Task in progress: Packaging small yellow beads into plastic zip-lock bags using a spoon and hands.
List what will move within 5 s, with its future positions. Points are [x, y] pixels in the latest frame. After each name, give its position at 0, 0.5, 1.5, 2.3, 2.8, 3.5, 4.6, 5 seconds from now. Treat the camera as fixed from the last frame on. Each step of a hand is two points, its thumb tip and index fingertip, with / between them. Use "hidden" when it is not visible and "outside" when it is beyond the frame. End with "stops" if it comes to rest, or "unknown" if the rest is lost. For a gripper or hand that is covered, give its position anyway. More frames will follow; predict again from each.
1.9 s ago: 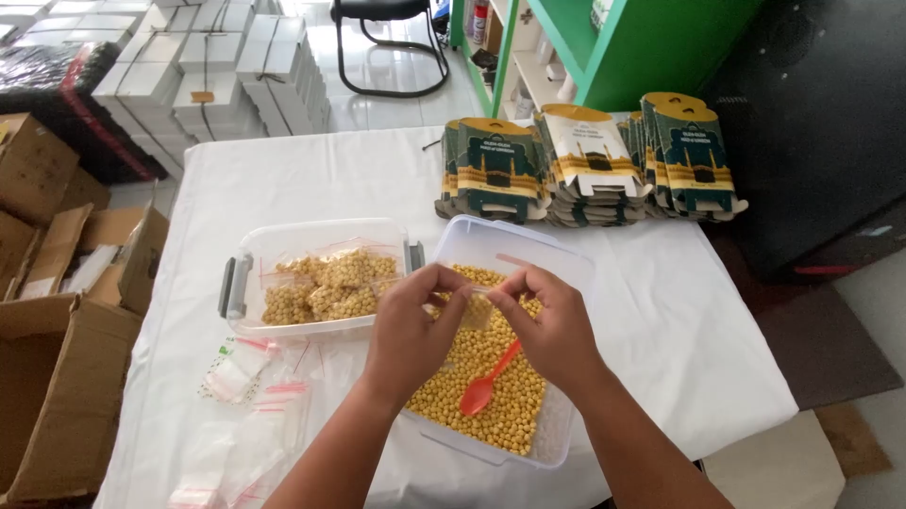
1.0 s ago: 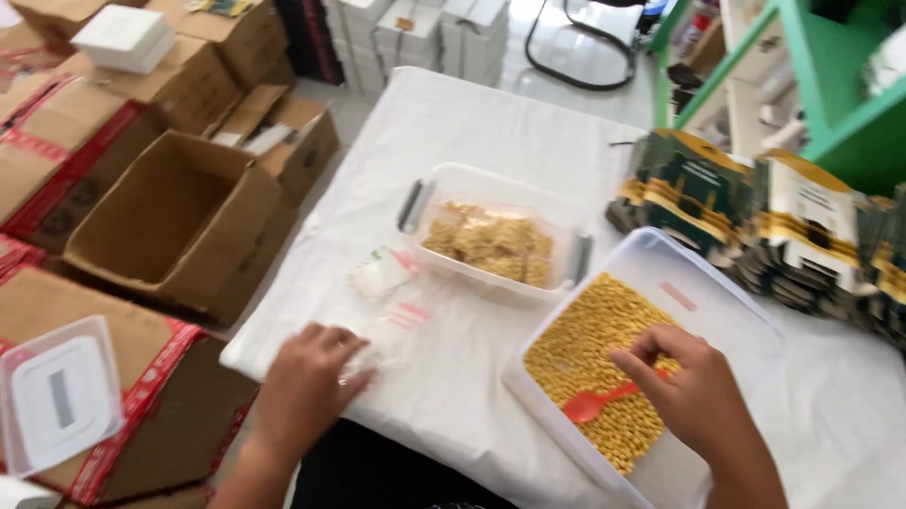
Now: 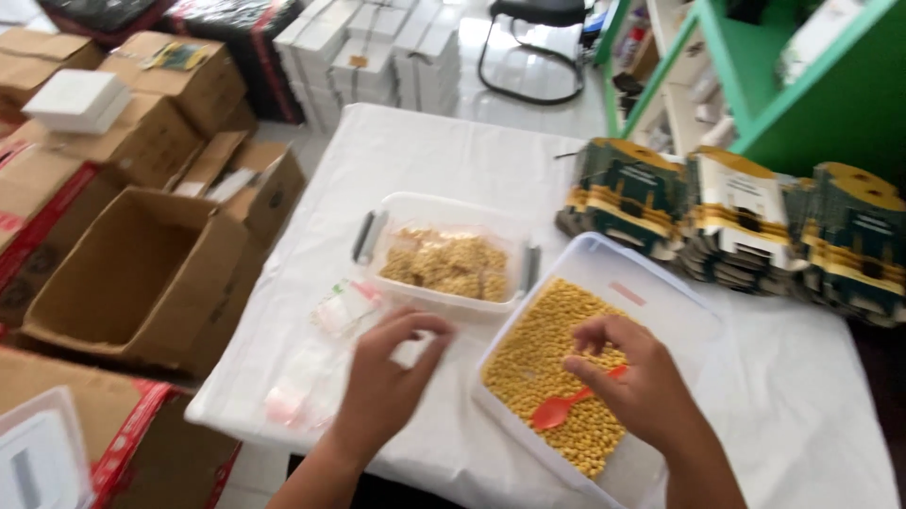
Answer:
red plastic spoon: [565, 404] [565, 404] [565, 404] [565, 404] [565, 404] [573, 372] [600, 410] [603, 382]
small clear zip-lock bag: [422, 344] [593, 315] [600, 333] [614, 344] [613, 339] [598, 307] [618, 345] [601, 329]
left hand: [448, 337]/[452, 335] [599, 307]/[609, 291] [601, 349]/[590, 358] [616, 364]/[619, 347] [612, 355]/[616, 348] [600, 315]/[602, 293] [625, 367]/[644, 321] [610, 348]/[626, 316]
right hand: [567, 362]/[577, 342] [609, 329]/[599, 338] [595, 336]/[593, 332] [610, 346]/[612, 335] [600, 332]/[608, 308] [601, 379]/[603, 385] [635, 404]/[637, 410] [637, 373]/[631, 383]

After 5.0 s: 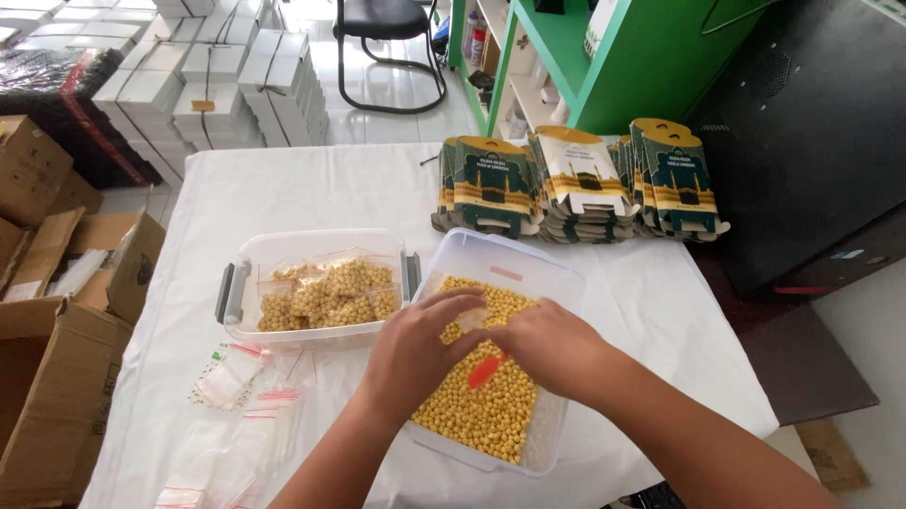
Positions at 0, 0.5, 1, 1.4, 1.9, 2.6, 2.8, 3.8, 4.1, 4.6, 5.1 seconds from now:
red plastic spoon: [490, 366] [490, 392] [537, 297] [535, 300] [495, 417] [471, 409] [476, 404] [521, 314] [457, 383] [505, 357] [516, 290]
small clear zip-lock bag: [470, 320] [461, 323] [466, 329] [461, 329] [461, 305] [461, 321] [458, 320] [459, 322] [457, 306] [461, 323] [467, 324]
left hand: [483, 334]/[488, 301] [484, 333]/[483, 300] [485, 343]/[483, 305] [481, 338]/[476, 303] [483, 315]/[478, 282] [480, 328]/[471, 294] [482, 330]/[472, 296] [481, 329]/[474, 302] [480, 311]/[466, 280] [484, 335]/[476, 301] [479, 338]/[473, 303]
right hand: [517, 348]/[515, 358] [501, 379]/[500, 385] [552, 287]/[555, 292] [554, 290]/[564, 299] [508, 399]/[515, 400] [479, 389]/[486, 397] [490, 392]/[492, 393] [541, 300]/[550, 308] [480, 366]/[482, 369] [526, 343]/[520, 347] [529, 279]/[536, 291]

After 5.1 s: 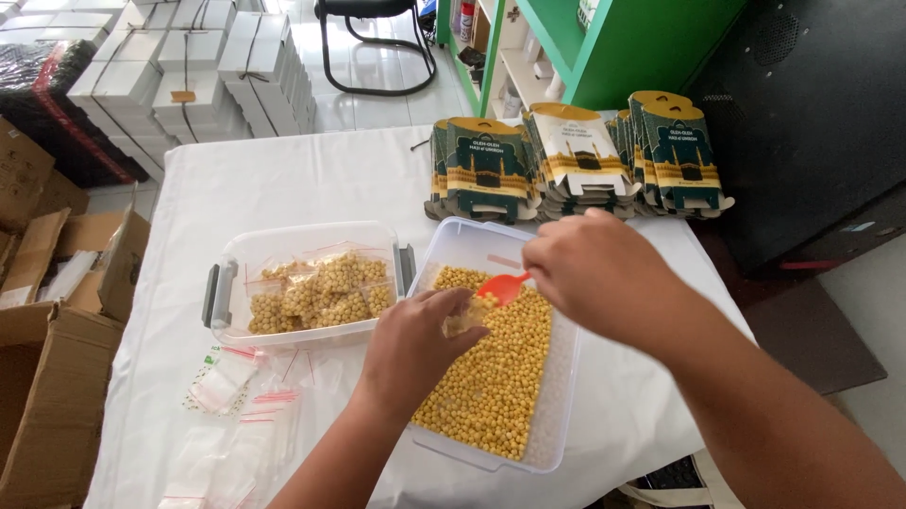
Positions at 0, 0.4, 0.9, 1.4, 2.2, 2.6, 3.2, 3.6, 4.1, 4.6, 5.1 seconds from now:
red plastic spoon: [514, 283] [525, 298] [473, 400] [534, 297] [479, 377] stops
small clear zip-lock bag: [464, 318] [453, 301] [454, 302] [464, 318] [466, 318] [468, 313] [465, 311] [469, 321] [473, 316] [452, 297] hidden
left hand: [478, 332]/[470, 296] [479, 310]/[464, 276] [479, 313]/[464, 278] [481, 331]/[472, 292] [486, 326]/[462, 302] [464, 299]/[460, 292] [463, 297]/[460, 299] [461, 304]/[462, 299] [462, 308]/[465, 305] [438, 288]/[435, 290] [236, 314]/[226, 298]
right hand: [528, 269]/[535, 282] [554, 285]/[563, 299] [486, 390]/[491, 391] [553, 283]/[553, 297] [462, 336]/[474, 333] [474, 295]/[478, 304] [476, 306]/[479, 310] [480, 302]/[478, 307] [481, 301]/[486, 309] [478, 297]/[487, 306] [486, 314]/[501, 326]

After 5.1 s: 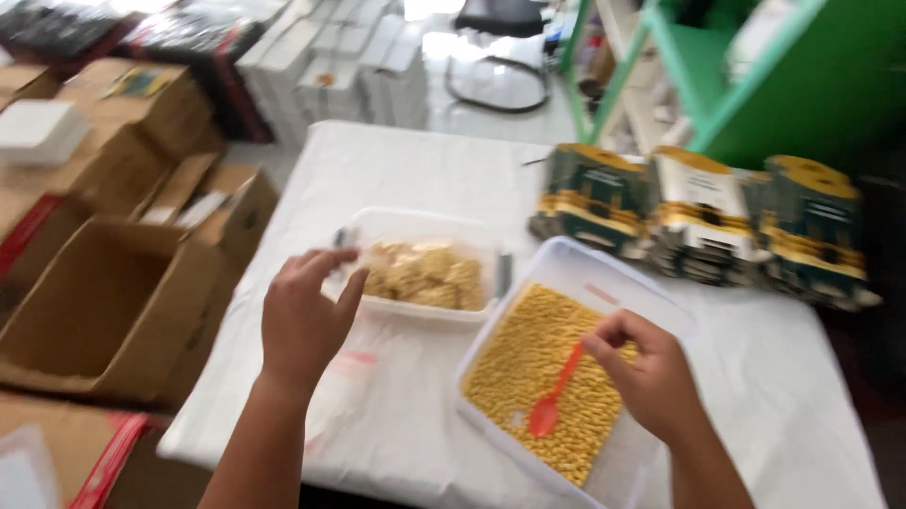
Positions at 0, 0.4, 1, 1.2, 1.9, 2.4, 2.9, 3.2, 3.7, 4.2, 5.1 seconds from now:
small clear zip-lock bag: hidden [297, 443] [297, 419] [371, 370] [572, 318] [591, 326] [575, 346] [574, 349] [576, 344] [590, 344] [589, 349]
left hand: [363, 273]/[357, 257] [312, 452]/[308, 433] [319, 400]/[320, 397] [391, 360]/[385, 358] [579, 324]/[590, 296] [592, 345]/[587, 343] [576, 342]/[574, 357] [574, 344]/[563, 360] [577, 361]/[594, 331] [593, 365]/[603, 331] [601, 364]/[604, 331]
right hand: [586, 337]/[597, 354] [599, 333]/[607, 345] [592, 336]/[599, 350] [581, 344]/[590, 354] [589, 331]/[585, 345] [579, 345]/[597, 361] [570, 345]/[578, 362] [571, 351]/[580, 369] [575, 336]/[579, 354] [590, 341]/[600, 360] [586, 339]/[615, 357]

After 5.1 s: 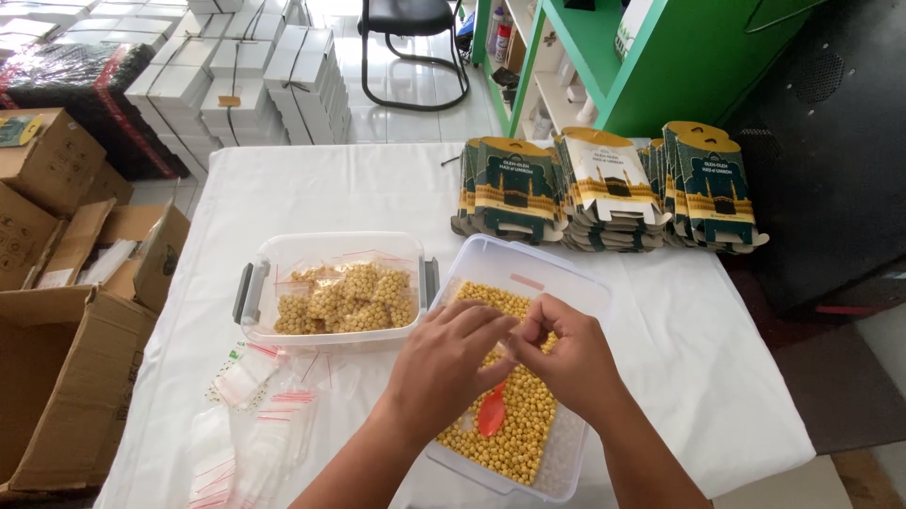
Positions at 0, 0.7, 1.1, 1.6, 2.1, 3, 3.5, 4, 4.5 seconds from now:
red plastic spoon: [495, 400] [507, 414] [464, 308] [482, 382] [479, 414] [549, 317] [555, 313] [512, 434] [558, 346]
small clear zip-lock bag: [507, 344] [476, 311] [474, 307] [472, 309] [478, 314] [491, 343] [490, 343] [487, 327] [487, 341]
left hand: [519, 357]/[517, 324] [497, 325]/[475, 300] [501, 322]/[477, 296] [498, 322]/[475, 295] [501, 324]/[478, 299] [512, 362]/[497, 329] [504, 360]/[492, 333] [503, 342]/[490, 315] [505, 357]/[494, 326]
right hand: [504, 334]/[533, 347] [501, 377]/[505, 385] [492, 316]/[489, 309] [493, 375]/[497, 374] [502, 405]/[494, 411] [567, 306]/[572, 323] [575, 306]/[579, 324] [531, 413]/[537, 424] [573, 325]/[560, 336]

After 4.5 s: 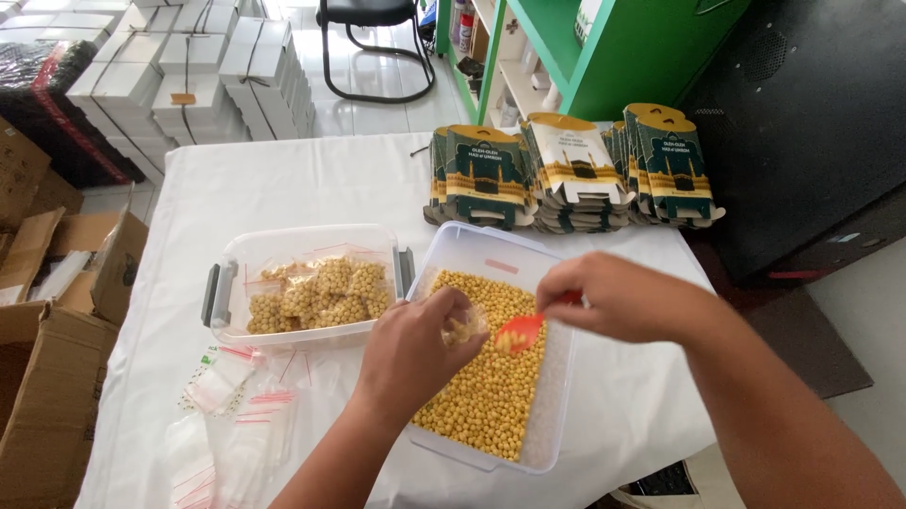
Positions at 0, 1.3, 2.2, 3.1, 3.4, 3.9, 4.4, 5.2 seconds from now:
red plastic spoon: [531, 325] [499, 380] [509, 353] [533, 305] [506, 288] [496, 364] [482, 385] [482, 385]
small clear zip-lock bag: [463, 327] [459, 321] [456, 320] [462, 321] [461, 321] [459, 308] [469, 314] [473, 317]
left hand: [481, 340]/[469, 312] [482, 331]/[460, 304] [479, 329]/[459, 300] [483, 335]/[463, 305] [482, 336]/[461, 306] [479, 315]/[462, 299] [460, 304]/[458, 299] [468, 310]/[467, 309]
right hand: [545, 304]/[533, 316] [513, 368]/[503, 371] [530, 340]/[534, 351] [545, 289]/[543, 303] [522, 282]/[539, 283] [512, 353]/[519, 356] [479, 291]/[474, 302] [474, 307]/[475, 312]

